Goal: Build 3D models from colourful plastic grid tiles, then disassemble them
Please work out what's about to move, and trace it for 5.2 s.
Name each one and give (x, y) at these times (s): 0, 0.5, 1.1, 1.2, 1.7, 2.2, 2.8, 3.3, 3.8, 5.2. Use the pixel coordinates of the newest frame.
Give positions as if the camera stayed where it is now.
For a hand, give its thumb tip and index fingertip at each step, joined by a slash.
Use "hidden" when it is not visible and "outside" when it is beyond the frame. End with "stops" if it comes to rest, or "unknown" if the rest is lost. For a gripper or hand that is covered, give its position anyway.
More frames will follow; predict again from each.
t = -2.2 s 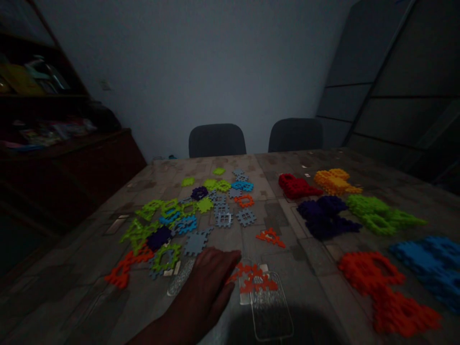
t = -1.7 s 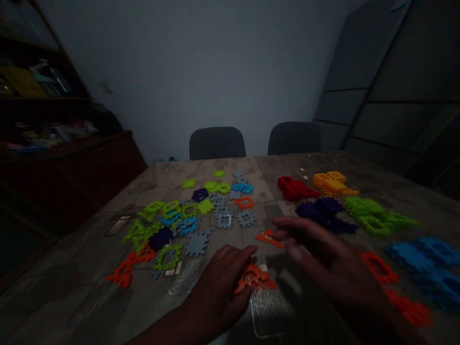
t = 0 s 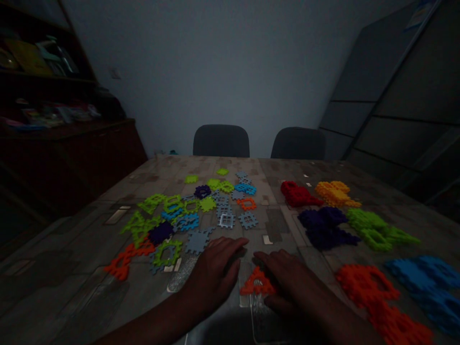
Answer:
orange triangle tile: (121, 264) (121, 264) (121, 264) (121, 264) (118, 261) (187, 276) (256, 284) (251, 282) (249, 286) (431, 310)
left hand: (238, 261)/(249, 243) (233, 258)/(247, 238) (122, 274)/(124, 247) (121, 274)/(125, 247) (122, 264)/(122, 243) (188, 280)/(190, 243) (252, 295)/(258, 249) (240, 301)/(250, 252) (231, 301)/(242, 251) (245, 284)/(251, 266)
right hand: (274, 299)/(251, 257) (268, 286)/(250, 268) (265, 287)/(247, 269) (266, 290)/(249, 265) (274, 308)/(251, 263) (279, 301)/(261, 254) (280, 289)/(265, 253) (262, 296)/(244, 272) (259, 294)/(241, 273) (446, 323)/(414, 287)

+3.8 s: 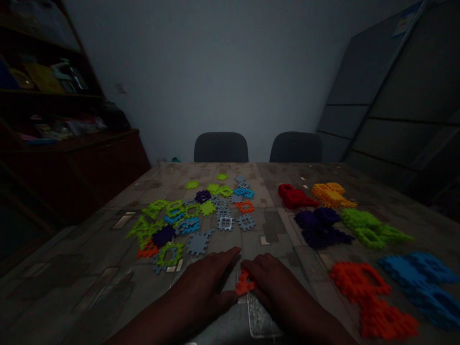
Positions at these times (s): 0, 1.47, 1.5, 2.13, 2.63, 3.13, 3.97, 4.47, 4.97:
orange triangle tile: (246, 283) (417, 301) (415, 306) (389, 312) (387, 313) (383, 314) (388, 316) hidden hidden
left hand: (229, 298)/(239, 251) (243, 282)/(249, 265) (243, 283)/(249, 265) (238, 287)/(249, 268) (241, 284)/(251, 267) (241, 286)/(252, 268) (242, 283)/(254, 272) (170, 233)/(182, 229) (150, 243)/(158, 238)
right hand: (256, 291)/(239, 271) (430, 313)/(401, 280) (426, 316)/(398, 282) (405, 328)/(376, 292) (407, 344)/(377, 286) (391, 337)/(366, 288) (404, 334)/(385, 287) unknown

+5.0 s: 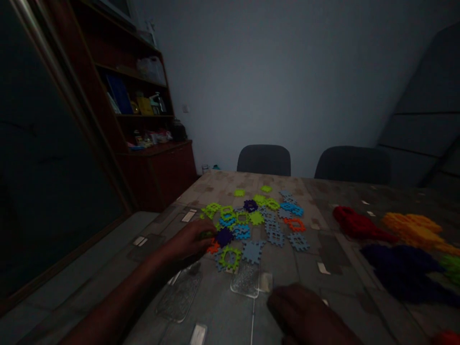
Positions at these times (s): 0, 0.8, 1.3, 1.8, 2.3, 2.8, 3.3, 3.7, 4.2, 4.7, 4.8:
orange square window tile: (213, 247) (212, 244) (212, 250) (216, 245) (253, 303) (254, 297) stops
orange square arch tile: (295, 225) (295, 225) (284, 227) (282, 236) (285, 240) (285, 240) (285, 240) (285, 240) (288, 243) (284, 243) (281, 244)
orange triangle tile: hidden hidden hidden hidden (281, 220) (283, 225) (296, 252) (306, 322) (312, 331) outside outside
lime green triangle tile: (204, 235) (204, 241) (201, 242) (199, 243) (195, 246) stops
grey square frame tile: (275, 238) (264, 251) (273, 261) stops
left hand: (213, 240)/(217, 236) (205, 249)/(211, 244) (206, 255)/(219, 237) (208, 248)/(223, 232) (244, 300)/(267, 302) (248, 285)/(257, 284) (236, 257)/(244, 258) (266, 249)/(276, 249) (279, 246)/(290, 244) (278, 245)/(286, 233) (277, 242)/(284, 234)

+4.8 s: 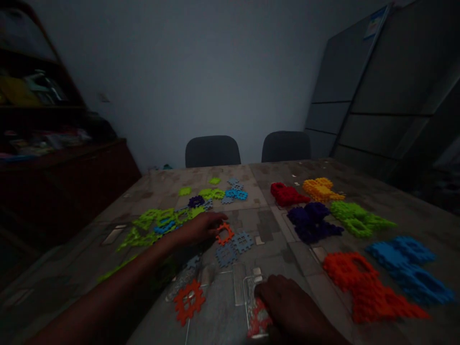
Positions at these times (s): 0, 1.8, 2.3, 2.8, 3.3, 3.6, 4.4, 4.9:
orange square window tile: (190, 301) (190, 301) (191, 299) (193, 298) (197, 312) (203, 312) (210, 321) (211, 313)
orange square arch tile: (224, 233) hidden (245, 311) (248, 311) (255, 320) (257, 322) (269, 333) (270, 333)
orange triangle tile: (259, 320) (374, 297) (378, 298) stops
right hand: (278, 326)/(257, 305) (402, 320)/(373, 275) (402, 313)/(374, 274) (269, 343)/(256, 307) (259, 328)/(252, 319) (262, 332)/(260, 308) (286, 328)/(271, 327) (280, 330)/(263, 320)

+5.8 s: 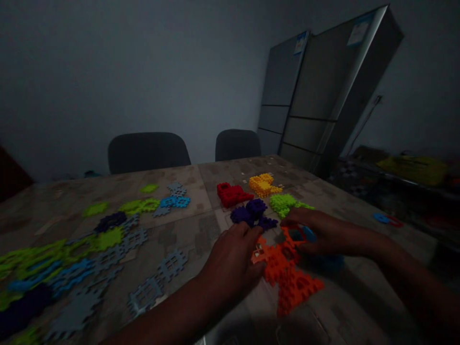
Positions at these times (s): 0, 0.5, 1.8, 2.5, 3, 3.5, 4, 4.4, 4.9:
orange square window tile: (262, 254) (271, 257) (276, 261) stops
orange square arch tile: (295, 240) (289, 253) (292, 255) (290, 255) (291, 253) (295, 245) (294, 245) (291, 243) (288, 250)
left hand: (261, 264)/(264, 236) (268, 268)/(271, 241) (256, 273)/(272, 261) (248, 278)/(265, 254) (243, 282)/(258, 257) (240, 282)/(256, 257) (242, 277)/(255, 259) (243, 274)/(257, 263) (241, 274)/(257, 266)
right hand: (299, 247)/(282, 231) (300, 261)/(280, 249) (297, 264)/(279, 250) (295, 264)/(278, 255) (294, 262)/(280, 246) (302, 255)/(282, 232) (301, 252)/(285, 232) (292, 246)/(281, 232) (292, 240)/(286, 237)

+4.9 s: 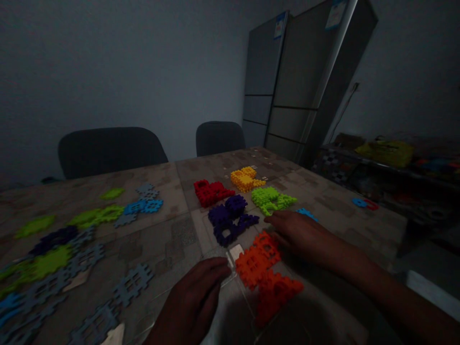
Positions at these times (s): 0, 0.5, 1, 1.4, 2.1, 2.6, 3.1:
left hand: (215, 284)/(233, 272) (214, 285)/(233, 272) (214, 287)/(232, 274) (214, 287)/(232, 275) (214, 287)/(232, 275) (221, 294)/(241, 289) (227, 292)/(249, 285)
right hand: (272, 237)/(267, 234) (275, 262)/(254, 241) (275, 265)/(259, 244) (272, 267)/(258, 253) (287, 232)/(269, 223) (287, 237)/(270, 237) (286, 250)/(272, 245)

